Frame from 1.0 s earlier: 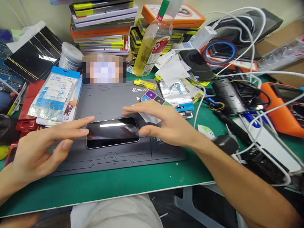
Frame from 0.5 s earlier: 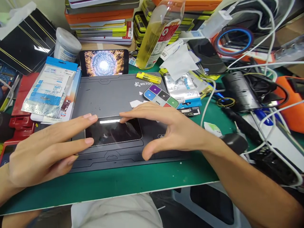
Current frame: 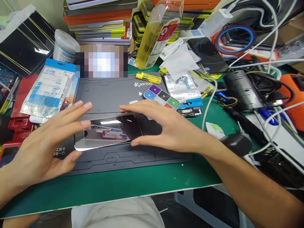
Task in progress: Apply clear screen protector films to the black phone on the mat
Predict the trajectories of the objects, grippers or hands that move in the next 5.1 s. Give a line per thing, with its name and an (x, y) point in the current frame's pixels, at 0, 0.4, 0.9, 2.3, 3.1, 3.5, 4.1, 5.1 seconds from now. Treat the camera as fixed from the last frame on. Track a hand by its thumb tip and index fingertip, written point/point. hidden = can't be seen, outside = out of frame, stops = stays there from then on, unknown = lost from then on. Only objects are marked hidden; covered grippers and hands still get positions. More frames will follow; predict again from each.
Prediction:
left hand: (79, 146)/(91, 120) (87, 146)/(90, 113) (91, 149)/(94, 118) (89, 146)/(101, 127) (87, 147)/(101, 125) (87, 147)/(102, 126) (87, 147)/(101, 126) (85, 145)/(101, 126)
right hand: (127, 147)/(115, 110) (125, 145)/(114, 110) (127, 148)/(115, 114) (133, 149)/(119, 114) (132, 149)/(118, 114) (132, 147)/(119, 114) stops

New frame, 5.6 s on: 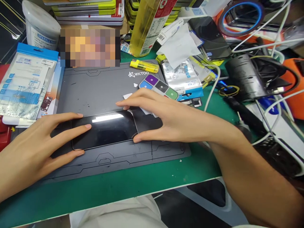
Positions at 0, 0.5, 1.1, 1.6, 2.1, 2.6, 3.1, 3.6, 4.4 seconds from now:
left hand: (71, 144)/(90, 127) (72, 147)/(89, 127) (75, 149)/(91, 124) (78, 152)/(93, 126) (73, 149)/(91, 126) (75, 150)/(90, 127) (75, 149)/(90, 126) (75, 149)/(91, 125) (78, 149)/(90, 121)

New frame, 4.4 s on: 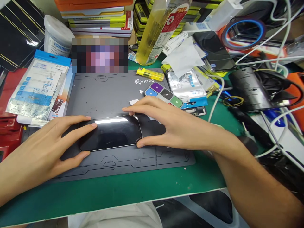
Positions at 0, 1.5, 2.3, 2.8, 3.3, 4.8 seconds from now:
left hand: (85, 150)/(98, 123) (82, 149)/(97, 132) (81, 148)/(99, 134) (80, 147)/(97, 132) (78, 146)/(96, 131) (76, 151)/(95, 132)
right hand: (130, 150)/(117, 113) (132, 148)/(118, 114) (136, 139)/(121, 114) (133, 128)/(120, 114) (136, 116)/(120, 113) (135, 118)/(120, 114)

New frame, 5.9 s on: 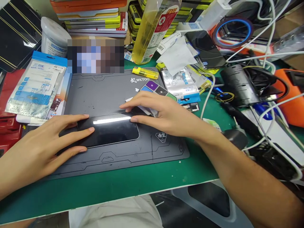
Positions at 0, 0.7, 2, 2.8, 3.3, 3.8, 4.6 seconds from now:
white cleaning wipe: (149, 111) (149, 111) (149, 111) (149, 111) (149, 111) (149, 111) (143, 107)
left hand: (76, 147)/(96, 131) (76, 147)/(96, 129) (86, 149)/(92, 116) (85, 151)/(90, 113) (84, 149)/(93, 116) (86, 151)/(94, 116) (85, 153)/(89, 119)
right hand: (127, 120)/(117, 112) (127, 121)/(116, 114) (128, 120)/(117, 114) (128, 121)/(117, 113) (129, 120)/(118, 112) (131, 118)/(118, 110) (138, 101)/(135, 105)

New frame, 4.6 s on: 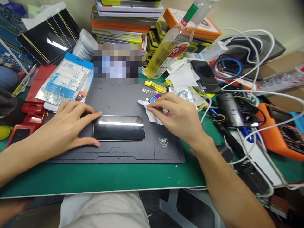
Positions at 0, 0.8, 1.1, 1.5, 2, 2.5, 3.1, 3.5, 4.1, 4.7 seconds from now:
white cleaning wipe: (152, 113) (135, 121) (122, 119) (101, 116) (131, 118) (113, 122) (131, 129) (140, 137) (141, 141) (136, 144)
left hand: (99, 143)/(102, 115) (101, 143)/(102, 117) (102, 142)/(102, 116) (100, 139)/(100, 105) (99, 138)/(101, 104) (99, 137)/(100, 103) (101, 138)/(103, 105) (102, 136)/(103, 106) (104, 136)/(105, 107) (104, 137)/(106, 113)
right hand: (148, 107)/(145, 110) (137, 133)/(126, 120) (129, 136)/(115, 122) (104, 139)/(95, 121) (137, 131)/(124, 118) (114, 145)/(108, 124) (131, 147)/(121, 130) (143, 150)/(131, 133) (146, 149)/(132, 134) (139, 152)/(127, 136)

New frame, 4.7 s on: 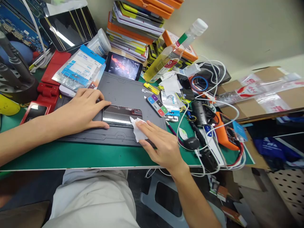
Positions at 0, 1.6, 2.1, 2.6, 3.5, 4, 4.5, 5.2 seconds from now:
white cleaning wipe: (138, 129) (130, 116) (137, 124) (137, 124) (137, 124) (126, 120) (117, 116) (141, 116)
right hand: (139, 137)/(133, 120) (132, 121)/(125, 115) (176, 159)/(177, 145) (163, 171)/(171, 159) (182, 153)/(184, 146) (124, 134)/(118, 116) (117, 134)/(112, 112) (145, 117)/(137, 118)

